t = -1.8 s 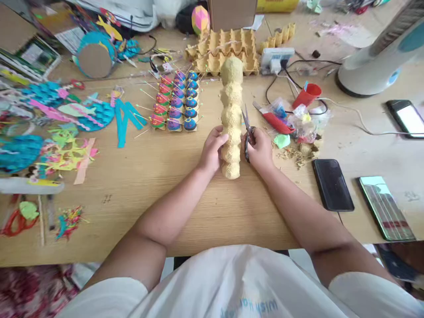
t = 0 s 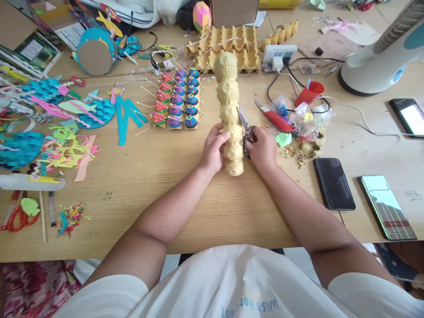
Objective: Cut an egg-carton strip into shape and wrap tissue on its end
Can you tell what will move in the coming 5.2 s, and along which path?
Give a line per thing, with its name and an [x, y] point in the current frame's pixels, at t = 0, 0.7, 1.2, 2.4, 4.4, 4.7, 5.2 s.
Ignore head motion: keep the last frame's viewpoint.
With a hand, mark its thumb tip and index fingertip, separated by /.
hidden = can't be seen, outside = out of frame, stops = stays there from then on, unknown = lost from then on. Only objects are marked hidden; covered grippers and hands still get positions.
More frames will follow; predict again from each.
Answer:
yellow six-cup egg-carton strip: [230, 114] [229, 112] [230, 114] [226, 113] [245, 119] [246, 118] [253, 101]
black-handled metal scissors: [247, 131] [248, 131] [248, 131] [253, 130] hidden [267, 122] [268, 121]
left hand: [229, 129]/[228, 125] [226, 127]/[227, 124] [229, 131]/[229, 125] [220, 119]/[231, 125] [242, 132]/[241, 139] [242, 131]/[243, 137] [242, 144]/[246, 140]
right hand: [244, 136]/[251, 141] [238, 134]/[250, 141] [245, 136]/[253, 142] [237, 134]/[239, 139] unknown

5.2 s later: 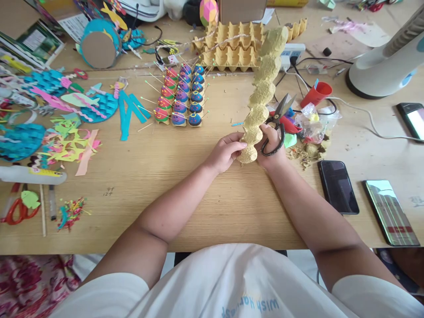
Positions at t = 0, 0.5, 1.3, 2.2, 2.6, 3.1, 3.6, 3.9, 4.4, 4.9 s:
yellow six-cup egg-carton strip: [261, 100] [257, 115] [241, 136] [257, 154] [251, 121] [243, 114] [264, 105] [269, 99] [227, 73] [229, 80]
black-handled metal scissors: [276, 121] [278, 121] [269, 126] [273, 124] [276, 123] [270, 123] [286, 121] [288, 119] [254, 130] [241, 140]
left hand: [247, 144]/[251, 140] [239, 130]/[240, 129] [211, 117]/[231, 121] [225, 122]/[247, 138] [232, 133]/[240, 122] [234, 132]/[232, 112] [251, 135]/[252, 125] [251, 136]/[251, 127] [233, 119]/[225, 102] [225, 114]/[229, 109]
right hand: [259, 121]/[250, 132] [260, 121]/[253, 129] [252, 141]/[252, 142] [269, 130]/[266, 143] [266, 119]/[260, 127] [247, 132]/[249, 130] [263, 121]/[266, 124] [267, 117]/[266, 125] [242, 138]/[248, 134] [234, 149]/[244, 142]

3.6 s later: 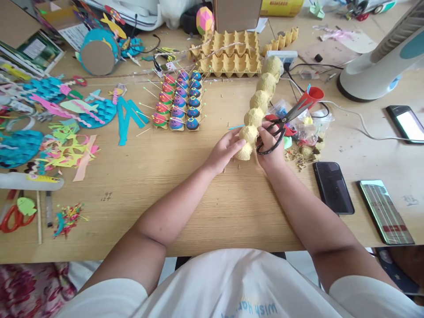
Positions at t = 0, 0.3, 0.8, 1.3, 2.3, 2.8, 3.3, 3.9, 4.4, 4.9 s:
yellow six-cup egg-carton strip: [258, 109] [263, 104] [222, 79] [225, 85] [223, 80] [227, 81] [228, 79] [211, 79] [197, 73] [192, 74]
black-handled metal scissors: [281, 124] [282, 123] [250, 133] [238, 143] [238, 141] [237, 141] [241, 140] [241, 136] [238, 139] [238, 140]
left hand: [247, 138]/[248, 128] [247, 139]/[247, 130] [229, 123]/[222, 107] [221, 118]/[225, 113] [220, 119]/[226, 111] [216, 118]/[223, 110] [218, 117]/[223, 110] [222, 119]/[217, 107] [218, 118]/[215, 109] [218, 119]/[215, 111]
right hand: [258, 124]/[262, 127] [262, 121]/[261, 128] [239, 141]/[244, 137] [231, 151]/[241, 144] [236, 147]/[242, 141] [236, 148]/[242, 142] [240, 143]/[246, 147] [236, 145]/[241, 140] [234, 148]/[239, 146] [235, 147]/[241, 150]

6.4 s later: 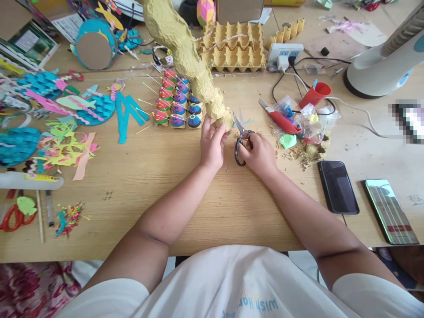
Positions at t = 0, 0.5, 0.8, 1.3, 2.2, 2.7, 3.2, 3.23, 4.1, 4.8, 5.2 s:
yellow six-cup egg-carton strip: [191, 68] [189, 65] [190, 67] [193, 66] [199, 61] [212, 57] [214, 63] [215, 62] [218, 68] [261, 99] [269, 110]
black-handled metal scissors: [242, 135] [239, 137] [239, 138] [243, 136] [242, 141] [242, 142] [241, 143] [241, 143] [243, 146] [271, 151] [272, 150]
left hand: [225, 121]/[216, 109] [227, 121]/[215, 108] [226, 118]/[214, 108] [227, 119]/[215, 106] [217, 120]/[214, 108] [218, 120]/[217, 108] [219, 116]/[219, 106] [218, 116]/[218, 106] [212, 116]/[215, 106] [228, 122]/[233, 116] [235, 126]/[239, 121]
right hand: [238, 144]/[242, 143] [237, 147]/[244, 152] [235, 146]/[246, 153] [232, 139]/[250, 151] [231, 141]/[250, 153] [230, 143]/[251, 154] [229, 145]/[251, 155] [229, 145]/[250, 155] [229, 148]/[252, 156] [257, 158]/[278, 158] [258, 156]/[281, 155]

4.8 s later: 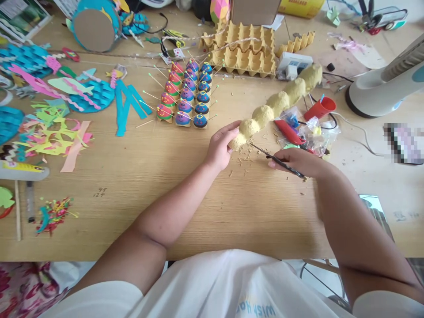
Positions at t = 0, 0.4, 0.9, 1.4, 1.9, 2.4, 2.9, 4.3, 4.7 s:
yellow six-cup egg-carton strip: [274, 108] [280, 120] [281, 123] [280, 131] [277, 113] [275, 87] [277, 88] [267, 80] [255, 69]
black-handled metal scissors: [277, 160] [278, 159] [278, 158] [274, 160] [274, 158] [271, 132] [269, 130] [273, 130] [268, 135]
left hand: [238, 127]/[243, 121] [244, 131]/[247, 127] [245, 132]/[249, 130] [247, 136]/[251, 130] [241, 128]/[246, 123] [242, 127]/[245, 115] [243, 130]/[247, 116] [242, 129]/[247, 118] [236, 126]/[239, 113]
right hand: [263, 165]/[282, 167] [265, 165]/[286, 165] [268, 165]/[288, 165] [266, 169]/[285, 166] [265, 167]/[283, 167] [253, 133]/[256, 138] [252, 129]/[256, 140] [259, 130]/[257, 142] [254, 134]/[256, 146]

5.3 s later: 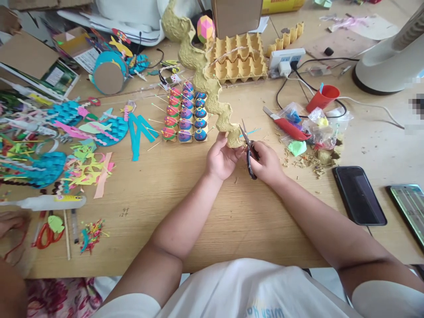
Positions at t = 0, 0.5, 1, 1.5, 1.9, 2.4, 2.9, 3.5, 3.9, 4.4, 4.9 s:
yellow six-cup egg-carton strip: [205, 78] [209, 81] [214, 80] [221, 105] [224, 116] [225, 113] [227, 112] stops
left hand: [228, 132]/[230, 122] [228, 134]/[231, 121] [227, 134]/[227, 121] [220, 126]/[227, 125] [209, 125]/[225, 129] [215, 130]/[224, 132] [216, 131]/[227, 126] stops
right hand: [242, 155]/[253, 157] [241, 154]/[257, 158] [240, 149]/[256, 158] [239, 152]/[255, 159] [241, 157]/[254, 160] [240, 157]/[245, 153] [243, 155]/[247, 150] [243, 157]/[248, 153] [245, 154]/[252, 155] [246, 152]/[254, 156] [244, 145]/[259, 155]

